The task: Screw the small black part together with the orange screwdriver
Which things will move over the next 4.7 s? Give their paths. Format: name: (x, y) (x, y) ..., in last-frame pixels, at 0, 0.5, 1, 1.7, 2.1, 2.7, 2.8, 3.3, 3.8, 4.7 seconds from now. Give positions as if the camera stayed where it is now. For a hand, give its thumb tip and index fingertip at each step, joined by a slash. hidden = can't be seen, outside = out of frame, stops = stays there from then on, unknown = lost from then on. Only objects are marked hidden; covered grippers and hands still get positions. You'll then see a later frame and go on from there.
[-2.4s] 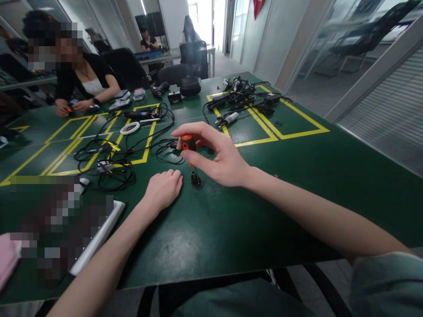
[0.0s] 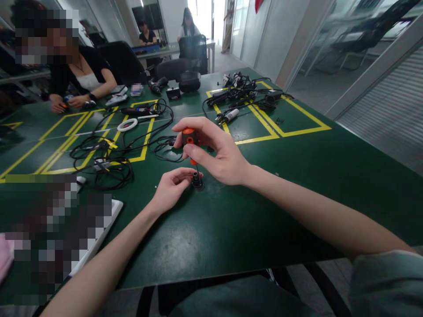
left hand: (196, 180)/(199, 175) (204, 188)/(204, 171) (205, 191)/(203, 177) (205, 190)/(204, 178) (205, 190)/(205, 177) (205, 191)/(204, 177) (205, 191)/(204, 177) (205, 190)/(198, 176) (204, 190)/(199, 176) (202, 194)/(195, 181)

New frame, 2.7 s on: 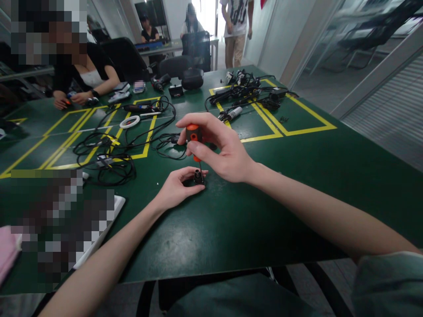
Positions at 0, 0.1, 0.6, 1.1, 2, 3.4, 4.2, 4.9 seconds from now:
left hand: (207, 189)/(206, 175) (207, 188)/(206, 175) (206, 188)/(200, 173) (206, 188)/(201, 174) (204, 191)/(197, 178) (205, 190)/(195, 178) (205, 192)/(197, 176) (204, 187)/(195, 180)
right hand: (187, 146)/(175, 130) (187, 146)/(175, 130) (188, 146)/(175, 131) (188, 146)/(175, 131) (186, 148)/(178, 131) (191, 149)/(181, 133) (193, 146)/(183, 132) (188, 139)/(187, 135)

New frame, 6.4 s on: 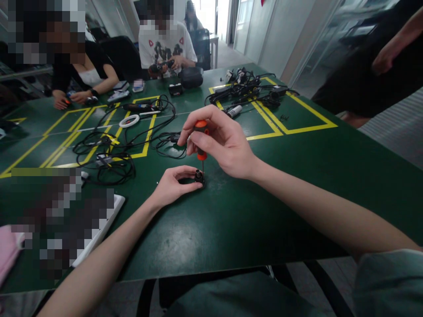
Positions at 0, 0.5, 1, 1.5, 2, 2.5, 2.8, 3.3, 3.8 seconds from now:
left hand: (204, 186)/(201, 174) (204, 187)/(201, 176) (204, 186)/(201, 175) (205, 187)/(203, 177) (205, 186)/(204, 178) (205, 187)/(207, 177) (205, 188)/(207, 180) (205, 188)/(197, 181) (206, 188)/(199, 176)
right hand: (187, 138)/(184, 132) (187, 137)/(185, 131) (187, 137)/(185, 131) (189, 145)/(183, 138) (190, 139)/(184, 133) (192, 136)/(182, 131) (185, 140)/(174, 134) (193, 128)/(182, 127) (190, 133)/(179, 126)

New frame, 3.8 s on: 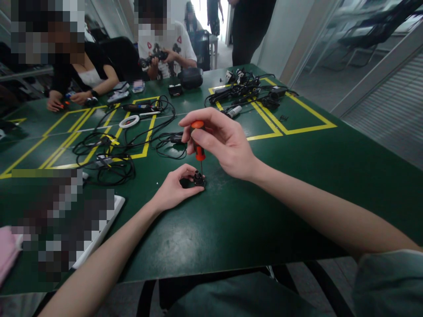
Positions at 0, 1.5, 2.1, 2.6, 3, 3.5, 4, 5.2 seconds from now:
orange and black screwdriver: (199, 143) (198, 144) (200, 142) (199, 144) (207, 142) stops
right hand: (190, 134)/(180, 127) (192, 131)/(180, 128) (200, 121)/(184, 128) (193, 127)/(181, 129) (201, 118)/(193, 128) (203, 112)/(194, 134) (202, 111)/(199, 145) (204, 104)/(200, 143)

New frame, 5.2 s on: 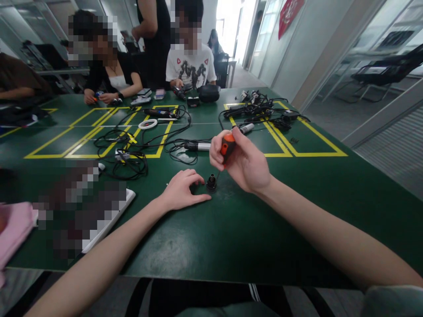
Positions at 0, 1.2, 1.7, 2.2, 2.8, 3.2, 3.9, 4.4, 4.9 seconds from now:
orange and black screwdriver: (226, 150) (227, 146) (232, 143) (232, 146) (233, 147) (231, 146) (225, 149) (222, 152) (223, 149)
left hand: (209, 195)/(204, 186) (196, 170)/(190, 189) (207, 188)/(201, 199) (209, 190)/(205, 196) (211, 194)/(208, 181) (213, 192)/(213, 183) (211, 192)/(214, 181) stops
right hand: (231, 119)/(220, 151) (232, 119)/(224, 145) (239, 113)/(226, 150) (244, 111)/(229, 152) (246, 114)/(230, 147) (238, 119)/(226, 147) (222, 140)/(232, 150) (203, 145)/(213, 152) (202, 146)/(215, 150)

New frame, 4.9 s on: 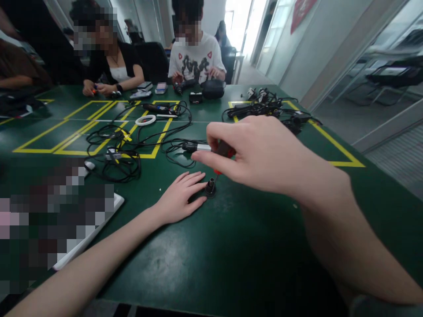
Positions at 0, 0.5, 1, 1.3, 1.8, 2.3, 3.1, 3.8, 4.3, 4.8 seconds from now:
left hand: (204, 198)/(211, 188) (202, 197)/(209, 187) (203, 197)/(210, 187) (207, 199)/(211, 187) (207, 199)/(211, 186) (205, 199)/(210, 188) (205, 198)/(210, 188) (213, 208)/(209, 186) (211, 205)/(213, 189) unknown
right hand: (199, 153)/(214, 157) (196, 150)/(208, 160) (208, 155)/(206, 158) (201, 159)/(224, 161) (206, 154)/(222, 157) (219, 166)/(216, 160) (206, 153)/(212, 155) (209, 158)/(212, 156) (208, 159)/(218, 164) (208, 155)/(214, 161)

